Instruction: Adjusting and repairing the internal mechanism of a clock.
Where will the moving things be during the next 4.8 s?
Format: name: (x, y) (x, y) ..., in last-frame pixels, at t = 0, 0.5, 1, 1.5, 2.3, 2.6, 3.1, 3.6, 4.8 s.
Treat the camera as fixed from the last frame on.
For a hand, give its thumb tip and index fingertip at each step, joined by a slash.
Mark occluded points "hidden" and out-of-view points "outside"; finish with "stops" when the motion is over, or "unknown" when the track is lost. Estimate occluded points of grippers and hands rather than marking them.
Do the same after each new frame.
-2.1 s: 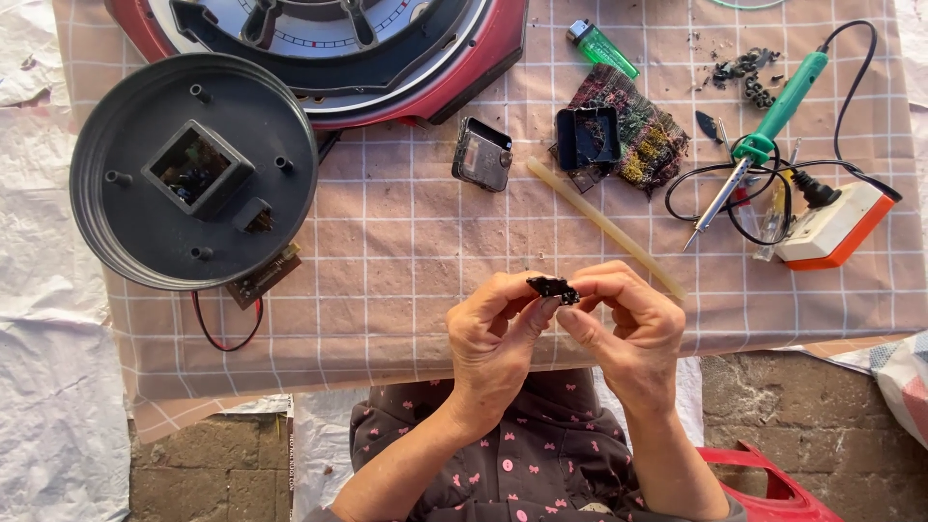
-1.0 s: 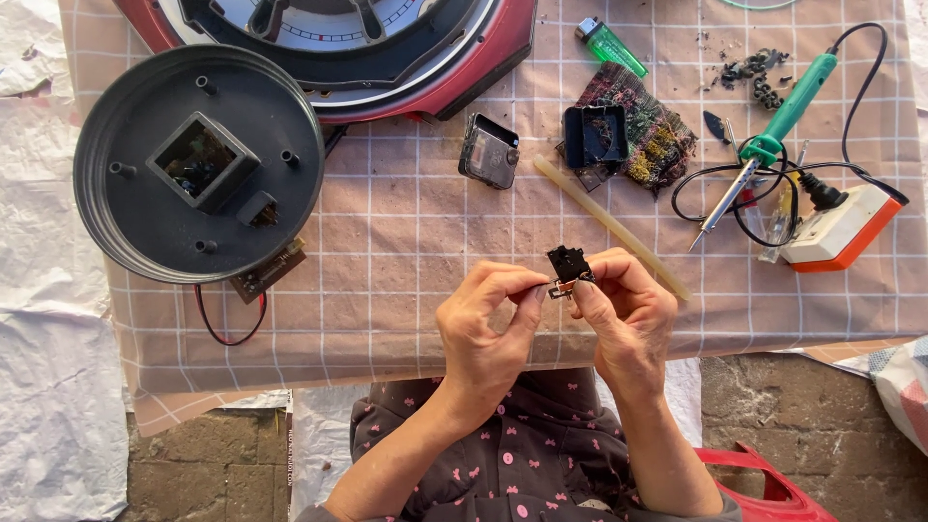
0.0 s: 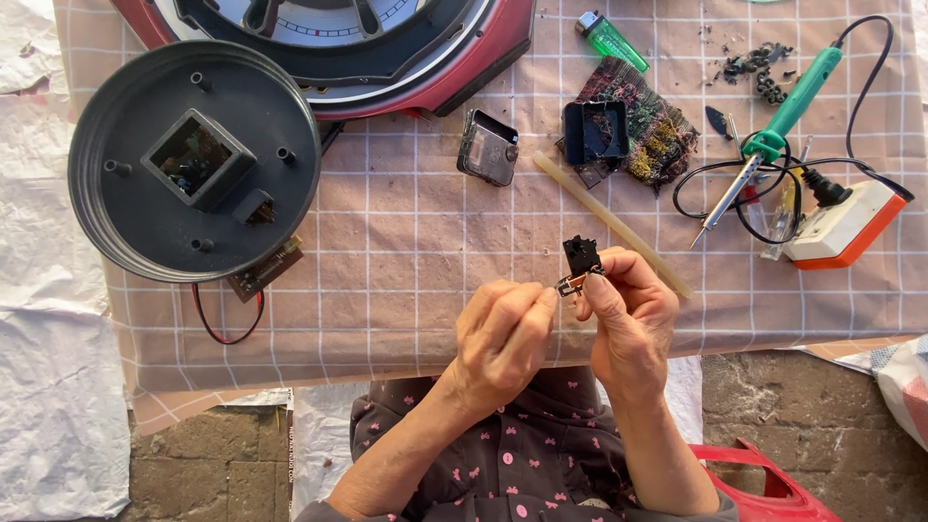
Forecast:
small black clock mechanism with copper coil: (580, 264) (577, 268) (574, 275) (576, 260) (573, 265) (566, 264) (560, 263) (551, 237) (561, 234)
left hand: (551, 296)/(559, 297) (549, 290)/(546, 288) (554, 305)/(552, 295) (557, 291)/(552, 292) (581, 302)/(563, 288) (564, 283)/(553, 284) (563, 277)/(560, 279) (548, 243)/(554, 251) (556, 262)/(554, 242)
right hand: (588, 275)/(590, 277) (586, 279)/(588, 279) (585, 287)/(588, 286) (580, 270)/(582, 273) (583, 276)/(584, 283) (568, 280)/(570, 285) (561, 286)/(564, 289) (582, 248)/(559, 258) (577, 244)/(566, 255)

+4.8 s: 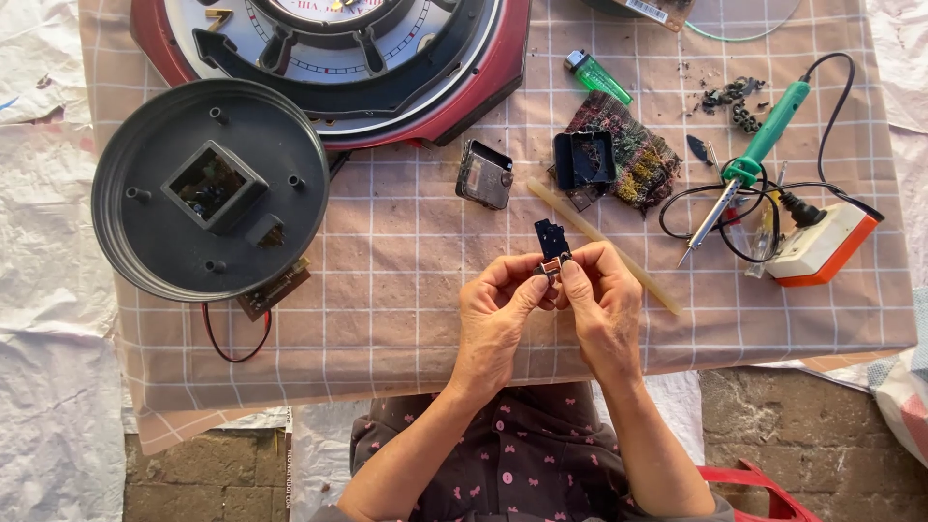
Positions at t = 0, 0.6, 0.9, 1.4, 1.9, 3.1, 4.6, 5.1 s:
small black clock mechanism with copper coil: (552, 248) (549, 246) (550, 248) (555, 251) (560, 253) (545, 270) (558, 293) (557, 290)
left hand: (548, 274)/(546, 255) (548, 278)/(542, 253) (545, 279)/(543, 249) (538, 272)/(541, 255) (556, 286)/(570, 283) (541, 263)/(522, 259) (559, 287)/(543, 282) (552, 289)/(533, 285)
right hand: (568, 257)/(558, 268) (568, 257)/(559, 268) (566, 259)/(561, 274) (571, 262)/(567, 277) (577, 267)/(572, 280) (549, 291)/(557, 270) (574, 286)/(575, 288) (575, 291)/(575, 293)

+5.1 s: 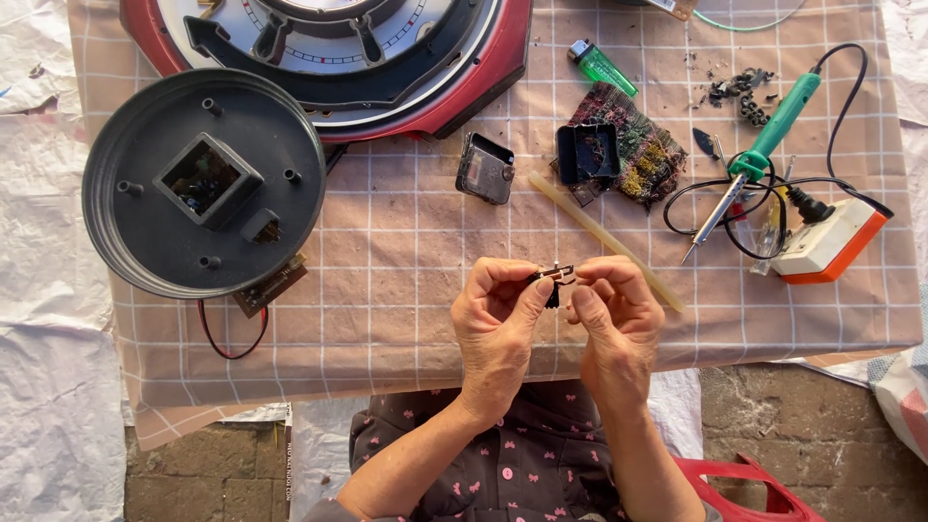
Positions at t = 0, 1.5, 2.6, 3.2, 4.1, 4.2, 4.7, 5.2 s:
small black clock mechanism with copper coil: (555, 281) (555, 290) (560, 302) stops
left hand: (551, 280)/(532, 276) (553, 296)/(545, 287) (560, 294)/(547, 285) (556, 289)/(543, 283) (562, 305)/(554, 297) stops
right hand: (574, 282)/(574, 284) (562, 282)/(581, 275) (572, 302)/(585, 296) (554, 305)/(575, 291) (577, 319)/(594, 292) (578, 320)/(595, 290) (574, 314)/(578, 291) (566, 303)/(562, 296)

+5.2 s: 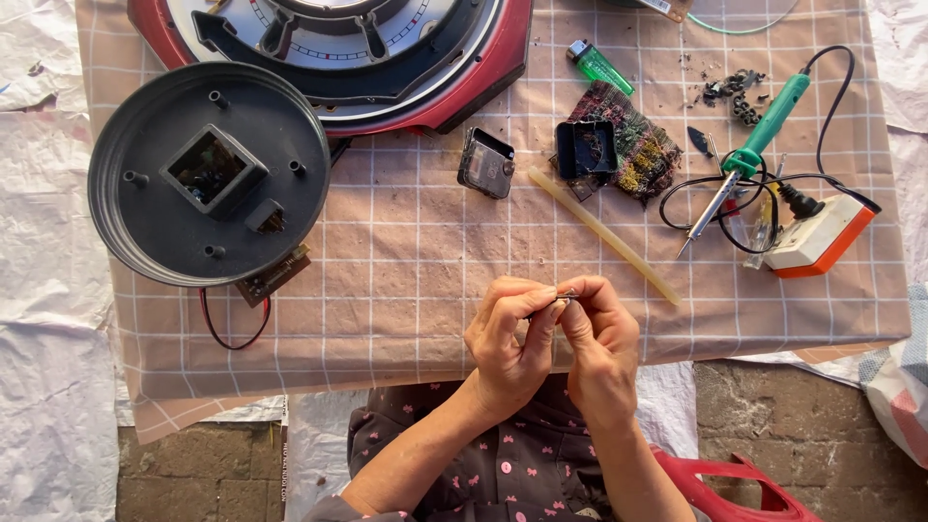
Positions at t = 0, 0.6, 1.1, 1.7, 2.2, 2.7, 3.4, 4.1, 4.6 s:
small black clock mechanism with copper coil: (560, 300) (538, 283) (542, 283) (539, 272) (564, 272) (541, 256) (497, 239) (542, 242) (552, 244)
left hand: (557, 303)/(551, 295) (538, 271)/(528, 266) (515, 263)/(527, 252) (537, 278)/(526, 251) (568, 280)/(558, 256) (543, 263)/(532, 228) (501, 227)/(494, 203) (539, 234)/(534, 216) (551, 236)/(548, 225)
right hand: (564, 300)/(561, 293) (575, 277)/(557, 282) (566, 271)/(566, 258) (593, 261)/(579, 244) (564, 270)/(560, 264) (564, 237)/(539, 268) (517, 228)/(503, 251) (541, 241)/(543, 255) (554, 260)/(560, 265)

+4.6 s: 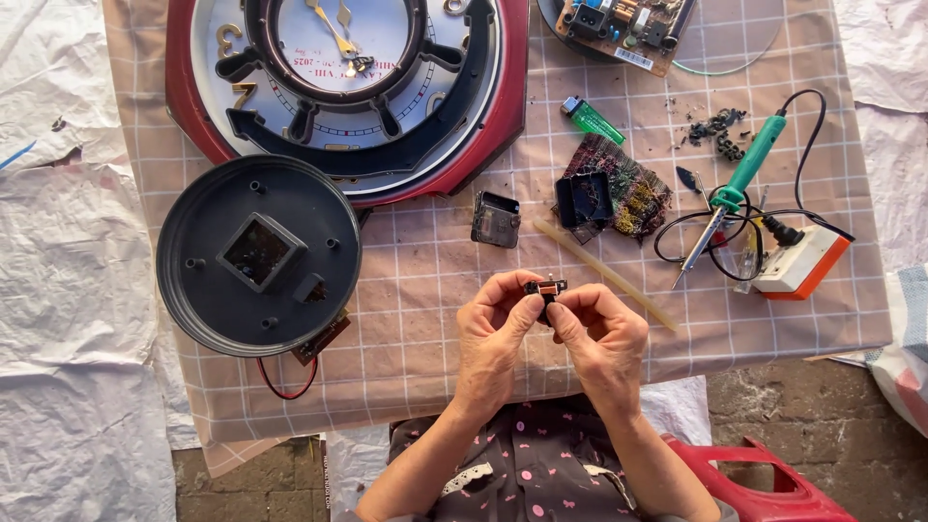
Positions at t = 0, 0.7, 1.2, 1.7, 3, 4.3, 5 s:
small black clock mechanism with copper coil: (545, 294) (538, 318) (538, 319) (543, 324) (545, 289) (576, 347) (638, 279)
left hand: (543, 292)/(540, 279) (531, 305)/(537, 296) (536, 308)/(545, 301) (535, 309)/(541, 301) (530, 280)/(532, 266) (572, 341)/(565, 332) (586, 235)/(580, 216)
right hand: (548, 306)/(554, 309) (551, 302)/(546, 290) (550, 313)/(553, 304) (540, 325)/(553, 304) (548, 299)/(556, 282) (582, 356)/(581, 330) (643, 282)/(646, 270)

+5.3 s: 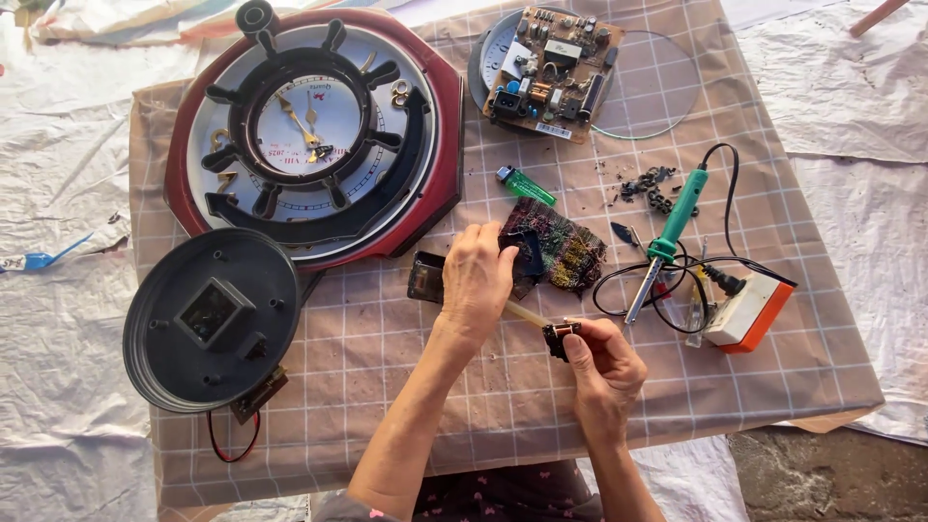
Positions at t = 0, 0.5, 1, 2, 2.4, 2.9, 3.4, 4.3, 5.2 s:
small black clock mechanism with copper coil: (560, 338) (564, 337) (563, 340) (549, 346) (498, 393) (463, 390) (463, 389) (459, 374) (438, 379)
black square plastic movement casing: (522, 255) (509, 305) (461, 380) (445, 368) stops
left hand: (515, 248)/(499, 226) (495, 278)/(498, 277) (454, 365)/(459, 347) (472, 415)/(429, 343) (447, 408)/(445, 377) (439, 388)/(441, 370) (436, 384)/(439, 379) (454, 410)/(410, 350) (457, 407)/(424, 352)
right hand: (569, 337)/(571, 327) (573, 334)/(576, 323) (571, 332)/(574, 327) (558, 335)/(560, 332) (514, 383)/(514, 370) (496, 398)/(494, 370) (489, 395)/(494, 380) (474, 377)/(466, 365) (454, 377)/(446, 377)

